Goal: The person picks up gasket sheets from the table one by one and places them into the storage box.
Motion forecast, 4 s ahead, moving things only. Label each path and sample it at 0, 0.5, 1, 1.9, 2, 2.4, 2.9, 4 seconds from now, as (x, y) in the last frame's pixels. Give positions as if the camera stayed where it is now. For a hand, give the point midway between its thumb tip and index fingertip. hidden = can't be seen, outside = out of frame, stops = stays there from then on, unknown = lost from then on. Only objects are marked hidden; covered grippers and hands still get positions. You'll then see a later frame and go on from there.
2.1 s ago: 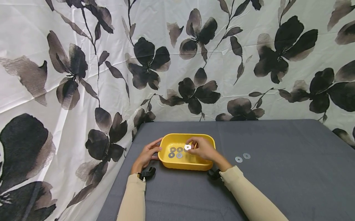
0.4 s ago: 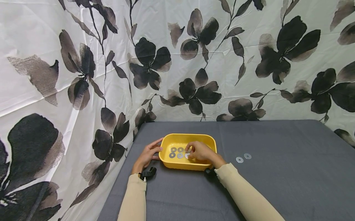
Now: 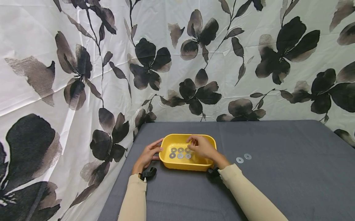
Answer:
silver ring gasket: (240, 160) (240, 160) (240, 160) (240, 159) (240, 159) (240, 159) (236, 152) (231, 146)
right hand: (192, 145) (219, 139) (242, 149) (244, 161) (244, 161) (243, 159) (239, 155) (234, 149)

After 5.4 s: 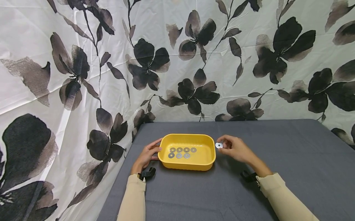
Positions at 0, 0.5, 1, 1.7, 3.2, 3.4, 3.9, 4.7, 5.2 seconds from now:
silver ring gasket: (219, 145) (212, 144) (204, 144) (194, 146) (193, 153) (193, 154) stops
right hand: (222, 148) (215, 146) (208, 146) (197, 148) (196, 155) (196, 154) (207, 143) (245, 151) (250, 156)

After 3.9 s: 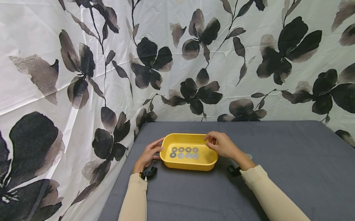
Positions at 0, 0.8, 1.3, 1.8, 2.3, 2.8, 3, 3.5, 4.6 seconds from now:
silver ring gasket: (248, 157) (248, 157) (248, 156) (248, 156) (241, 151) (232, 150) (227, 149) (217, 144) (187, 148)
right hand: (210, 144) (248, 152) (253, 157) (249, 157) (243, 154) (236, 152) (231, 151) (221, 147) (191, 151)

